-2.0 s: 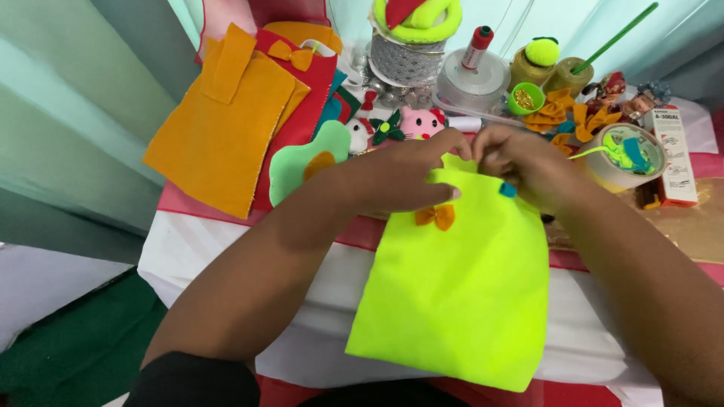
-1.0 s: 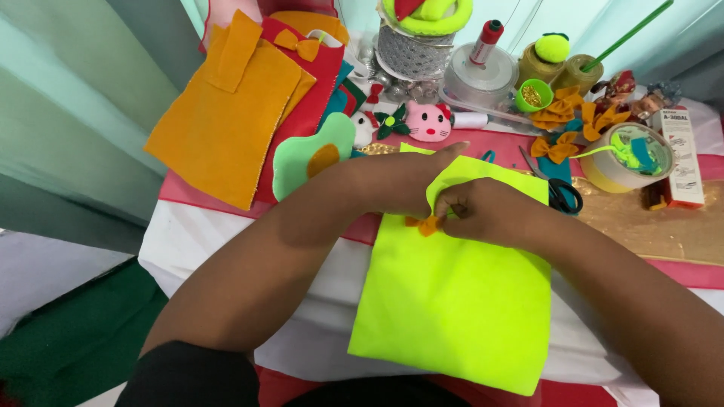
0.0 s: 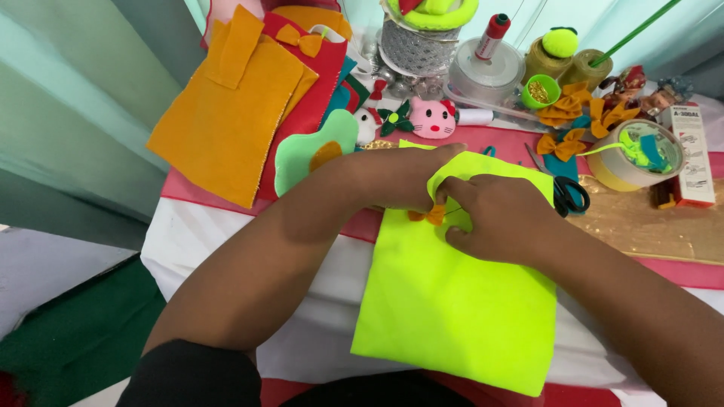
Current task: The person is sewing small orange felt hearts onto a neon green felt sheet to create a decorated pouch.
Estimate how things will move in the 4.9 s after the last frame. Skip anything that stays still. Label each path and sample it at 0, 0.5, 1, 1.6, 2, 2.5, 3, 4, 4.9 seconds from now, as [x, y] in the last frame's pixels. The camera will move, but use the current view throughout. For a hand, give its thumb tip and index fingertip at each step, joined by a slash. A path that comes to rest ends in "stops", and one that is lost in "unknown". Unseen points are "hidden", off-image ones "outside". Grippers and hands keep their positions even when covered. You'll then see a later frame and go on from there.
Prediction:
neon green felt pouch: [459, 274] [461, 275] [462, 270] [467, 286] [468, 288] [465, 286] stops
small orange felt bow: [428, 215] [428, 218] [426, 219] [435, 230] [437, 239] [436, 236] stops
sewing needle with thread: [452, 211] [460, 208] [488, 142] hidden hidden hidden hidden hidden hidden
left hand: [422, 210]/[465, 151] [423, 209]/[468, 166] [423, 221]/[445, 184] [438, 220]/[465, 199] [444, 228]/[473, 209] stops
right hand: [449, 231]/[445, 202] [451, 223]/[449, 194] [511, 119]/[495, 118] [450, 196]/[441, 203] [465, 228]/[457, 234] [464, 222]/[453, 228] [458, 225]/[448, 229] [462, 222]/[448, 227] [458, 229]/[449, 231]

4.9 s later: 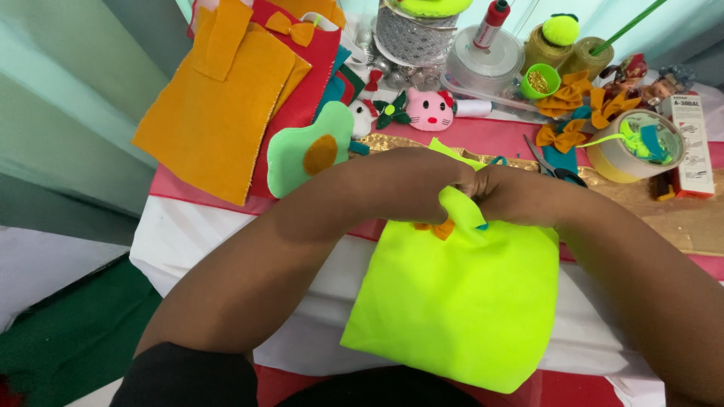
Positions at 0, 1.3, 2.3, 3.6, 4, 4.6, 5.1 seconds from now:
neon green felt pouch: [457, 283] [458, 281] [449, 261] [450, 264] [451, 248] [451, 250] [462, 263]
small orange felt bow: [436, 228] [433, 231] [444, 202] [446, 203] [468, 184] [469, 183] [474, 188]
left hand: [440, 220]/[469, 199] [437, 219]/[453, 204] [441, 181]/[465, 156] [448, 185]/[469, 158] [469, 166]/[487, 136] [472, 162]/[486, 135] [476, 169]/[491, 141]
right hand: [454, 224]/[444, 227] [458, 220]/[433, 222] [480, 184]/[454, 168] [468, 202]/[449, 186] [489, 172]/[472, 159] [486, 176]/[475, 160] [480, 181]/[463, 186]

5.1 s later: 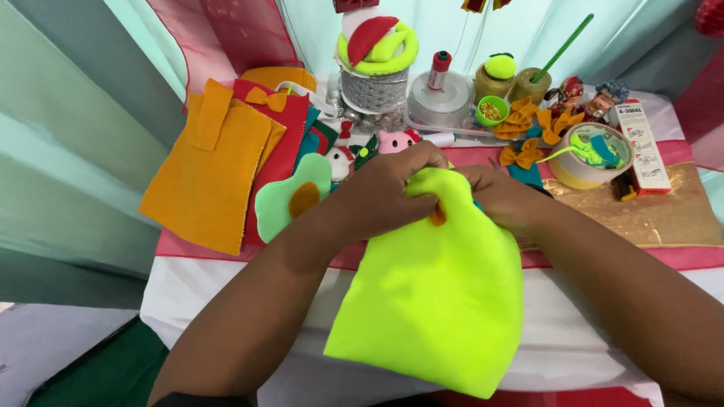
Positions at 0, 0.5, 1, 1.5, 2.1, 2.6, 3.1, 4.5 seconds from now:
neon green felt pouch: [436, 285] [441, 290] [448, 292] [448, 290] [463, 292] [456, 287] [454, 294] [468, 295]
small orange felt bow: [437, 216] [433, 221] [432, 227] [428, 230] [438, 232] [432, 224] [431, 228] [440, 255]
sewing needle with thread: hidden hidden hidden [493, 135] [518, 122] hidden hidden hidden
left hand: [434, 200]/[445, 174] [431, 202]/[448, 177] [429, 215]/[450, 188] [438, 212]/[437, 185] [441, 241]/[471, 199] [426, 223]/[465, 163] [422, 228]/[463, 167] [434, 227]/[473, 226]
right hand: [440, 209]/[428, 215] [438, 213]/[432, 207] [465, 175]/[457, 167] [509, 122]/[514, 122] [531, 98]/[530, 97] [492, 155]/[481, 156] [427, 237]/[440, 218] [447, 210]/[431, 210]

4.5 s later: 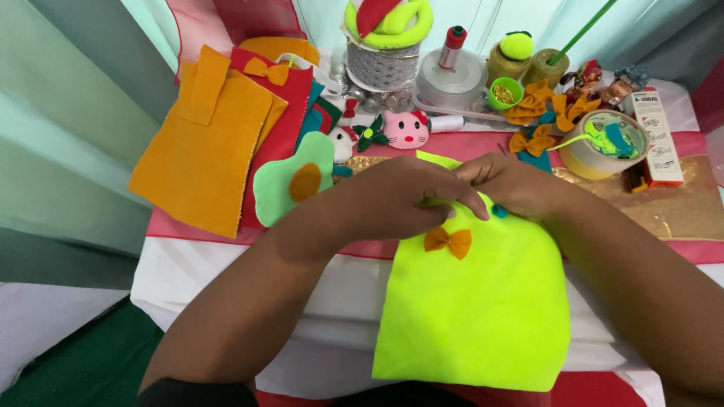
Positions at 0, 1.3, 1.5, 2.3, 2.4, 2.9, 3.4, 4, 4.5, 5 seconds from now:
small orange felt bow: [448, 242] [439, 254] [439, 254] [440, 251] [439, 251] [441, 250] [442, 252] [440, 253] [438, 257] [433, 256]
left hand: [443, 213]/[484, 213] [424, 247]/[446, 245] [425, 248]/[447, 245] [428, 245]/[448, 249] [427, 246]/[447, 249] [424, 249]/[440, 246] [429, 248]/[440, 248] [427, 245]/[438, 249] [425, 243]/[436, 247] [423, 245]/[429, 250]
right hand: [453, 196]/[437, 196] [455, 236]/[447, 245] [455, 234]/[444, 244] [445, 240]/[441, 248] [444, 239]/[441, 246] [446, 238]/[443, 244] [443, 240]/[444, 245] [440, 244]/[443, 251] [436, 243]/[441, 258] [433, 240]/[433, 256]

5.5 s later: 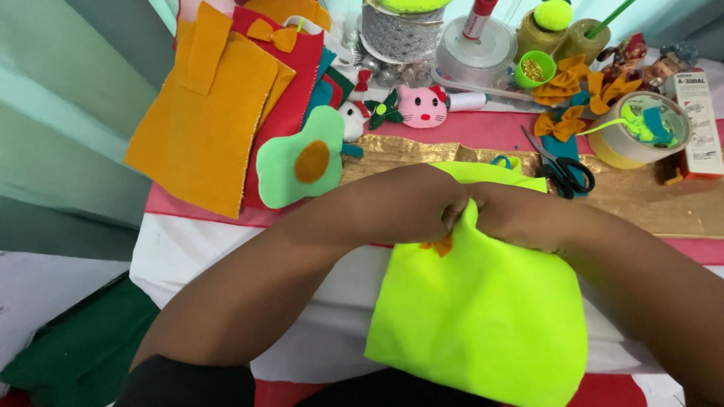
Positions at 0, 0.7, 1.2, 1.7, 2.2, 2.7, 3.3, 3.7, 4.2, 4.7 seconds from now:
neon green felt pouch: [482, 296] [481, 287] [469, 276] [471, 274] [471, 274] [468, 264] [459, 268] [477, 259] stops
small orange felt bow: [439, 245] [451, 209] [454, 196] [451, 203] [453, 205] [449, 194] [447, 196] [478, 181] [480, 185] [471, 188]
left hand: [440, 226]/[441, 232] [450, 192]/[464, 197] [451, 179]/[470, 184] [453, 185]/[467, 190] [460, 187]/[473, 189] [453, 171]/[469, 175] [455, 170]/[466, 172] [465, 157]/[485, 162] [471, 159]/[485, 171] [466, 163]/[477, 173]
right hand: [463, 229]/[437, 230] [476, 198]/[452, 179] [501, 195]/[451, 149] [480, 185]/[440, 154] [477, 191]/[451, 162] [485, 172]/[481, 158] [477, 176]/[471, 169] [503, 146]/[470, 133] [501, 151]/[474, 140] [492, 201]/[475, 192]

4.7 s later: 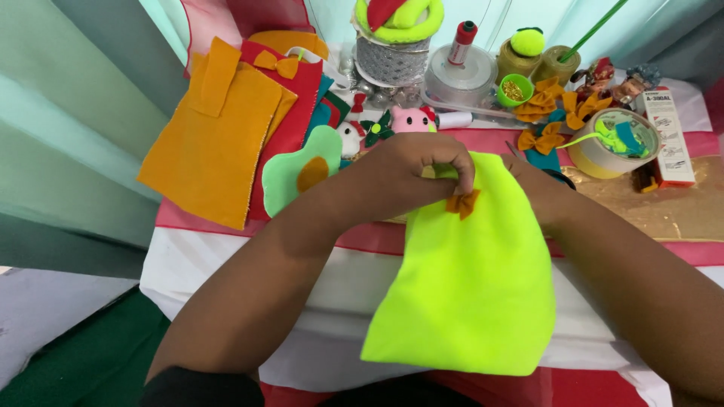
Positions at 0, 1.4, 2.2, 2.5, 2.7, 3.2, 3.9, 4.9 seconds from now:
neon green felt pouch: [471, 269] [449, 271] [454, 275] [459, 277] [465, 279] [478, 282] [487, 290] [492, 262]
small orange felt bow: [462, 203] [456, 197] [458, 205] [458, 209] [462, 209] [471, 218] [480, 228] [493, 191]
sewing needle with thread: hidden hidden hidden hidden [495, 149] [528, 127] [485, 167] hidden
left hand: [456, 182]/[466, 190] [455, 180]/[475, 181] [449, 180]/[473, 186] [455, 186]/[478, 189] [456, 189]/[479, 189] [463, 207]/[477, 204] [471, 216]/[488, 210] [488, 170]/[476, 130]
right hand: [485, 217]/[469, 208] [475, 215]/[462, 209] [479, 178]/[463, 172] [483, 190]/[466, 186] [506, 161]/[495, 160] [546, 112]/[548, 114] [499, 151]/[488, 155] [502, 198]/[509, 194]

